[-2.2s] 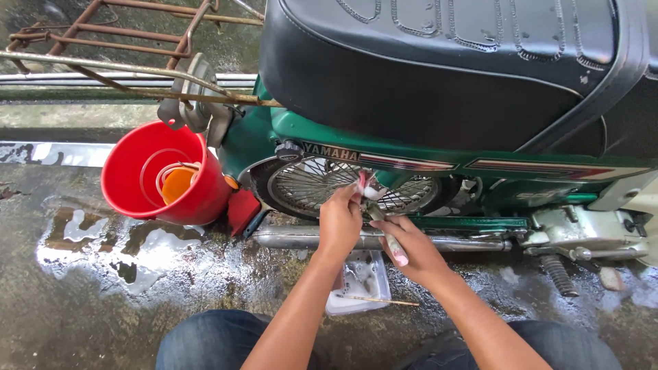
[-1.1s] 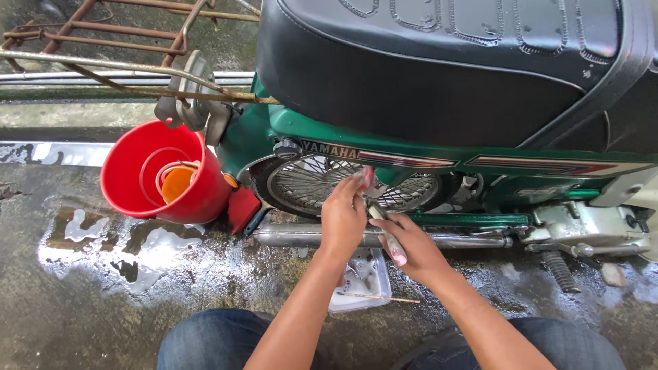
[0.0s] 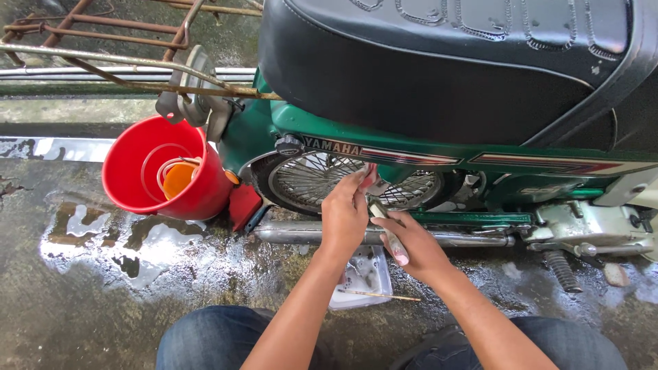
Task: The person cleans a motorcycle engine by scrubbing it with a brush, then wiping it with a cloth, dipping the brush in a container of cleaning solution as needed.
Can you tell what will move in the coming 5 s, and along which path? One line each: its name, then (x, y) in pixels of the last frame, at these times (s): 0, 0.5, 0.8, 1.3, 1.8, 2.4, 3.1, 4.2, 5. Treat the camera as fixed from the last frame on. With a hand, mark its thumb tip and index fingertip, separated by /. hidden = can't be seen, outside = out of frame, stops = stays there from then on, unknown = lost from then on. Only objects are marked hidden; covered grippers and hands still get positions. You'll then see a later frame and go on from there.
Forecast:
left hand: (360, 188)/(365, 167) (359, 189)/(363, 173) (362, 191)/(361, 176) (362, 188)/(363, 176) (358, 185)/(368, 170) (355, 192)/(362, 180) (355, 181)/(367, 167) (356, 190)/(358, 178) (355, 190)/(358, 178)

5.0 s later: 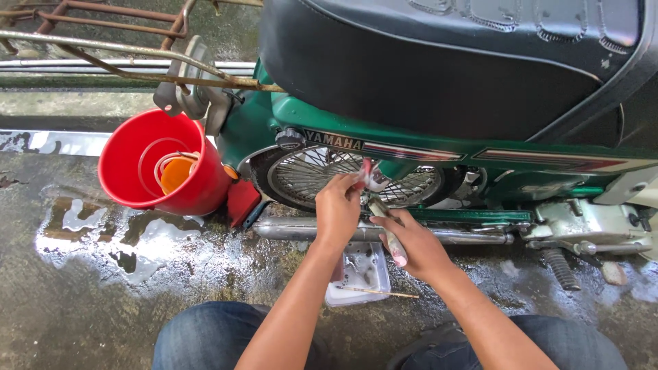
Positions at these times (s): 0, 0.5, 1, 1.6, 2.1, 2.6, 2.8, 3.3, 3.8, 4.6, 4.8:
left hand: (356, 187)/(359, 175) (359, 183)/(364, 171) (362, 182)/(370, 170) (363, 183)/(364, 168) (361, 185)/(365, 163) (358, 185)/(364, 167) (355, 189)/(362, 172) (357, 185)/(362, 168) (359, 182)/(368, 165) (364, 186)/(374, 170) (356, 191)/(365, 176)

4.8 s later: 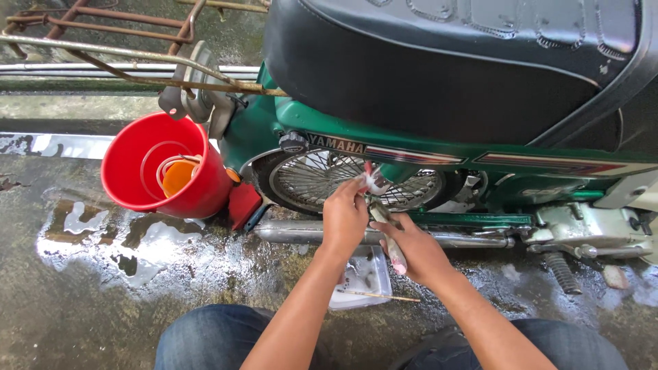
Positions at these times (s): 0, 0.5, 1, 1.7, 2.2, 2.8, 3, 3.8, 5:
left hand: (356, 195)/(365, 180) (361, 190)/(368, 174) (361, 188)/(372, 172) (355, 195)/(363, 180) (361, 183)/(374, 167) (355, 189)/(365, 173) (359, 181)/(374, 168) (365, 192)/(373, 177) (365, 193)/(367, 187)

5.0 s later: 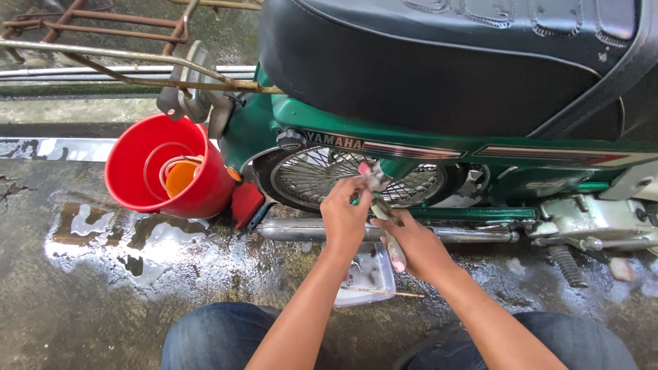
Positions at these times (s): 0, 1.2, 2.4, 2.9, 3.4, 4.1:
soapy pink sponge cloth: (367, 174) (369, 176) (365, 190) (372, 183) stops
left hand: (367, 189)/(369, 183) (374, 190)/(369, 179) (371, 195)/(371, 184) (379, 192)/(376, 187) (384, 189)/(379, 186) (386, 191)/(383, 189)

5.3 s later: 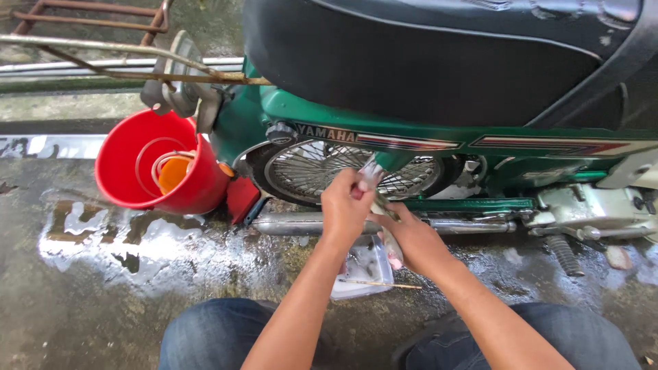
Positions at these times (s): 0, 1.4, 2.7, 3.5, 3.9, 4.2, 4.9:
pale-handled paintbrush: (388, 235) (387, 240) (392, 224) (375, 215) (375, 211) (372, 211) (355, 219)
soapy pink sponge cloth: (363, 184) (362, 183) (380, 200) (391, 191) (385, 186) (388, 188) (392, 186)
left hand: (369, 190)/(363, 190) (376, 187)/(365, 189) (375, 213)/(379, 203) (379, 220)/(375, 200) (373, 218)/(369, 197) (374, 216)/(369, 200) (363, 223)/(364, 212)
right hand: (381, 240)/(375, 223) (382, 241)/(375, 223) (386, 227)/(378, 196) (398, 200)/(390, 182) (383, 191)/(391, 178) (386, 191)/(390, 185) (390, 182)/(398, 175)

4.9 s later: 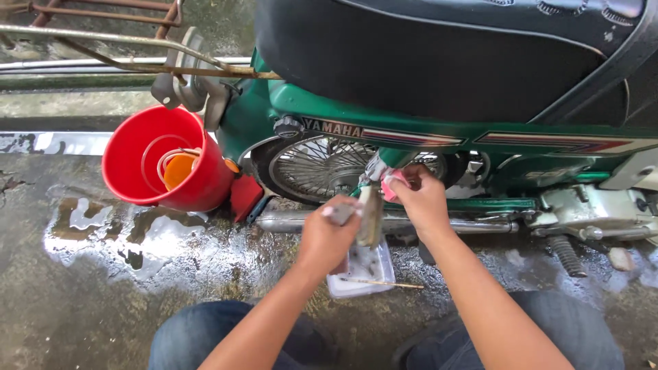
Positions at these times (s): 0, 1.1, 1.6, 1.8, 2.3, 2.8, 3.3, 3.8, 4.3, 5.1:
pale-handled paintbrush: (355, 215) (332, 204) (334, 204) (335, 204) (334, 201) (333, 203) (336, 198) stops
soapy pink sponge cloth: (392, 184) (396, 183) (386, 187) (394, 183) (386, 187) (394, 181) (389, 185) (390, 183) (394, 179) (379, 182)
left hand: (362, 219)/(363, 208) (343, 209)/(345, 194) (344, 208)/(349, 192) (344, 208)/(348, 192) (341, 206)/(348, 193) (342, 208)/(347, 196) (347, 200)/(350, 189) stops
right hand: (389, 180)/(397, 173) (386, 176)/(396, 166) (382, 187)/(388, 176) (385, 181)/(394, 170) (378, 186)/(386, 175) (386, 181)/(393, 170) (369, 187)/(384, 176) (378, 185)/(384, 177) (396, 185)/(386, 186) (370, 189)/(380, 176)

